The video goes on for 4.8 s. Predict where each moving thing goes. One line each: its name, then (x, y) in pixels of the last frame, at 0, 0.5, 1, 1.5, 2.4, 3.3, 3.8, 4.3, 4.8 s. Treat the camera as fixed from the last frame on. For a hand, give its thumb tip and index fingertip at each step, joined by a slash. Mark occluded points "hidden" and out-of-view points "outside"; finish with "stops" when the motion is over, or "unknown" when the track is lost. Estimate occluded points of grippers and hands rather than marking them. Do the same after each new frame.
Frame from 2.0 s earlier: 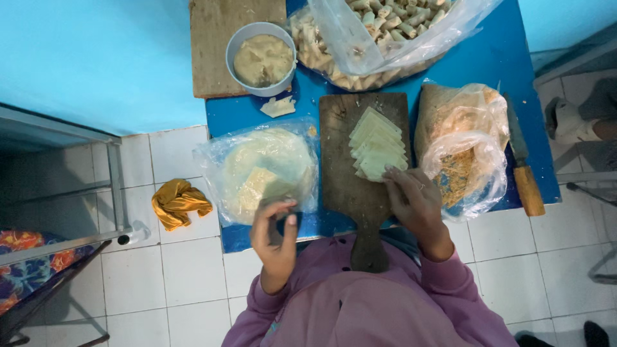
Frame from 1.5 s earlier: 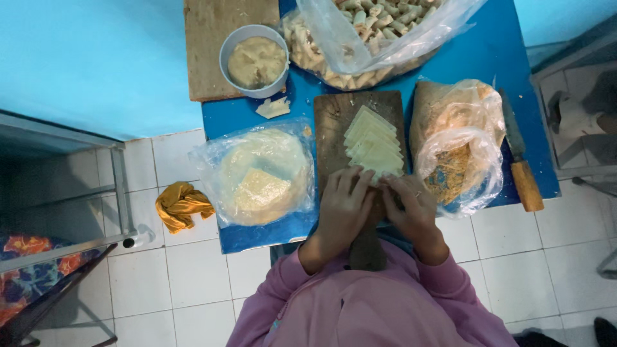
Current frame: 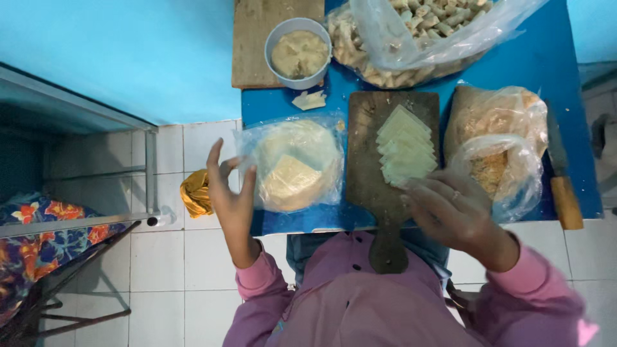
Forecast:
clear plastic bag of pastry sheets: (292, 164) (303, 181) (303, 174) (299, 158) (286, 163) stops
small stack of cut pastry wrappers: (291, 177) (292, 167) (293, 165) (349, 109) (396, 167) (360, 194) (351, 201) (374, 192) (374, 197)
thin pastry wrapper piece: hidden hidden hidden hidden hidden (420, 181) (399, 172) stops
left hand: (254, 169)/(217, 145) (269, 265)/(282, 267) (274, 242)/(273, 235) (301, 175)/(284, 163) (387, 190)/(393, 178) (346, 197)/(348, 198) (337, 205)/(340, 205) (367, 205)/(364, 204) (378, 208)/(369, 204)
right hand: (410, 193)/(412, 183) (313, 193)/(283, 173) (319, 180)/(284, 168) (368, 113)/(371, 78) (396, 202)/(420, 176) (439, 181)/(463, 152) (403, 188)/(406, 182) (390, 216)/(408, 194) (383, 218)/(409, 190)

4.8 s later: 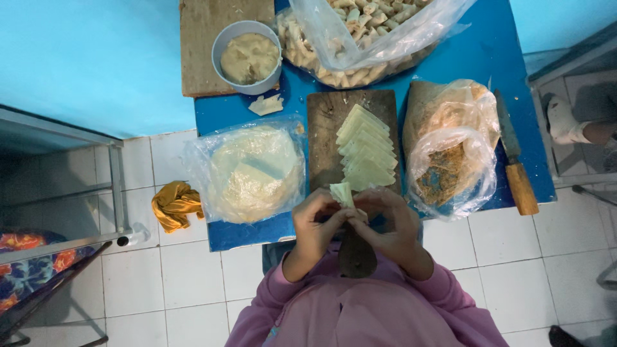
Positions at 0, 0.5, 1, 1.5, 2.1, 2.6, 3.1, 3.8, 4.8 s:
small stack of cut pastry wrappers: (343, 198) (344, 202) (345, 203) (342, 215) (330, 222) (340, 217) (336, 221) (335, 220) (323, 224)
thin pastry wrapper piece: hidden hidden hidden (382, 199) (366, 187) (369, 182) (369, 182) (369, 182) hidden
thin pastry wrapper piece: hidden hidden hidden hidden hidden hidden (360, 208) (370, 210) (363, 197)
left hand: (349, 208)/(340, 204) (345, 209)/(341, 204) (344, 210)/(343, 205) (328, 218)/(330, 212) (316, 226)/(318, 215) (339, 223)/(336, 218) (338, 221)/(337, 214) (328, 222)/(329, 212) (316, 231)/(316, 220)
right hand: (354, 218)/(377, 187) (361, 218)/(366, 186) (360, 222)/(367, 189) (405, 197)/(422, 165) (375, 205)/(375, 203) (353, 239)/(375, 211) (369, 215)/(380, 187) (389, 207)/(401, 179) (361, 221)/(369, 209)

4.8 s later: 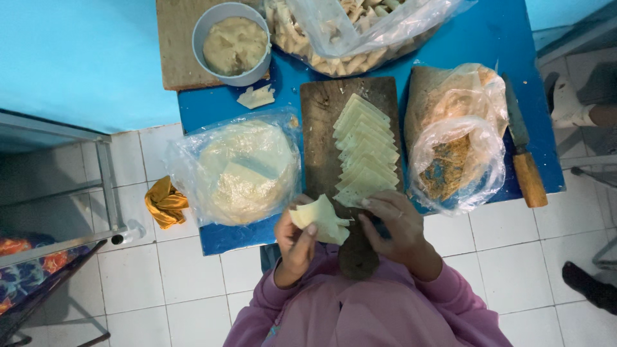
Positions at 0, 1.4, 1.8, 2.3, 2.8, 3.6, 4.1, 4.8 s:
small stack of cut pastry wrappers: (321, 219) (322, 218) (323, 218) (323, 218) (326, 218) (338, 208) (329, 209) (247, 168)
thin pastry wrapper piece: hidden hidden hidden hidden hidden (354, 209) (364, 192) (364, 192)
left hand: (314, 226)/(314, 215) (315, 223)/(315, 211) (316, 223)/(316, 212) (316, 224)/(316, 211) (320, 225)/(322, 209) (340, 220)/(339, 214) (325, 216)/(316, 211) (225, 170)/(220, 155)
right hand: (361, 215)/(369, 203) (365, 209)/(366, 207) (372, 220)/(358, 215) (371, 188)/(376, 174) (373, 184)/(379, 166) (361, 221)/(369, 191) (360, 231)/(361, 211) (380, 203)/(383, 186)

